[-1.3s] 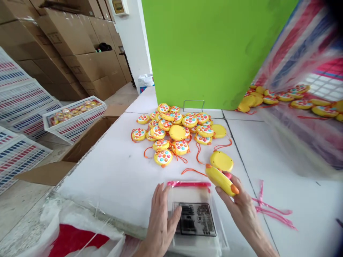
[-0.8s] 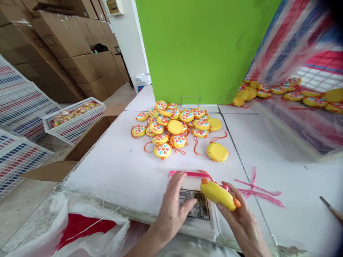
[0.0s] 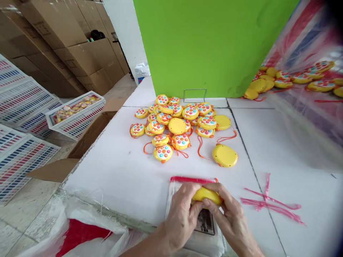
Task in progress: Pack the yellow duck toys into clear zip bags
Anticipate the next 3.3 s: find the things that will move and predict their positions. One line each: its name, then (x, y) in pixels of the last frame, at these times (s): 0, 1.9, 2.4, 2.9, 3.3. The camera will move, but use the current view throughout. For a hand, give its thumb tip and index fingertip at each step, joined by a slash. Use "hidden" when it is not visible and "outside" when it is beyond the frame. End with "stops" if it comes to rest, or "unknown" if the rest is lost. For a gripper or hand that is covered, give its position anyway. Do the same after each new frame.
yellow duck toy with orange strap: (206, 196) hidden (201, 191) (198, 202) (195, 213)
left hand: (204, 200)/(207, 189) (195, 197)/(199, 200) (199, 203)/(199, 206) (184, 185)/(186, 193) (188, 185)/(191, 195)

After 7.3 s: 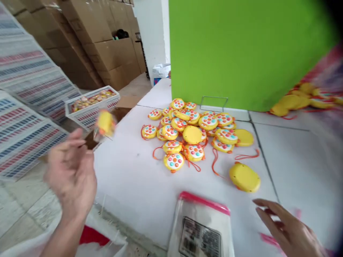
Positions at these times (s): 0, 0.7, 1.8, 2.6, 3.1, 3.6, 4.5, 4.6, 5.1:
yellow duck toy with orange strap: (245, 177) (240, 188) (229, 208) (232, 220) (240, 237) (234, 236) (220, 236) (218, 247) (217, 249)
clear plastic bag with black print: (202, 230) (202, 230) (202, 230) (202, 230) (207, 238) (206, 240) (210, 246) stops
left hand: (108, 155)/(103, 147) (207, 224)/(212, 221) (204, 226)/(208, 226) (205, 225)/(211, 218) (206, 229)/(212, 227) (211, 229)/(214, 232) (198, 208)/(195, 219) (195, 205)/(192, 215) (199, 214)/(199, 224)

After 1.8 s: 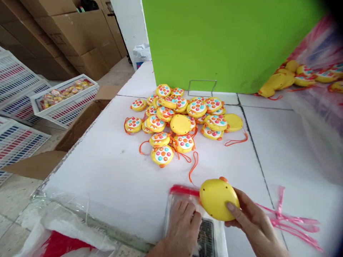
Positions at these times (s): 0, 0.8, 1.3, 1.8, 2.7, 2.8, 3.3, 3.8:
yellow duck toy with orange strap: (219, 199) (223, 210) (230, 225) (224, 227) (211, 230) (209, 243) (208, 243) (202, 248)
clear plastic bag with black print: (197, 225) (197, 225) (198, 231) (197, 233) (202, 242) (202, 241) (201, 242) (199, 246)
left hand: (195, 216)/(200, 215) (196, 217)/(202, 209) (198, 220)/(203, 217) (203, 220)/(205, 222) (188, 202)/(186, 214) (185, 200)/(182, 210) (190, 208)/(190, 219) (187, 201)/(188, 210)
right hand: (228, 199)/(223, 187) (235, 212)/(228, 196) (239, 226)/(233, 207) unknown

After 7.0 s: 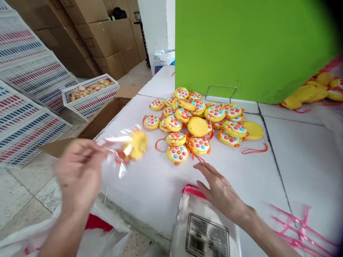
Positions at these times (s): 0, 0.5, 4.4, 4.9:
yellow duck toy with orange strap: (177, 153) (181, 159) (228, 180) (228, 180)
left hand: (107, 150)/(102, 150) (219, 225)/(219, 218) (255, 234)/(246, 227) (254, 232)/(246, 230)
right hand: (203, 179)/(194, 167) (188, 162)/(177, 150) unknown

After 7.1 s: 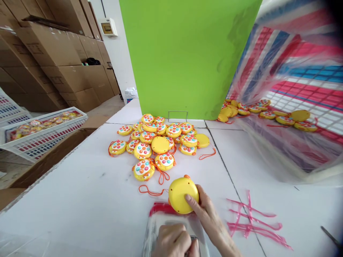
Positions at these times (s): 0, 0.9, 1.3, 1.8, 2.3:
left hand: (187, 234)/(186, 256) (181, 222)/(181, 235) stops

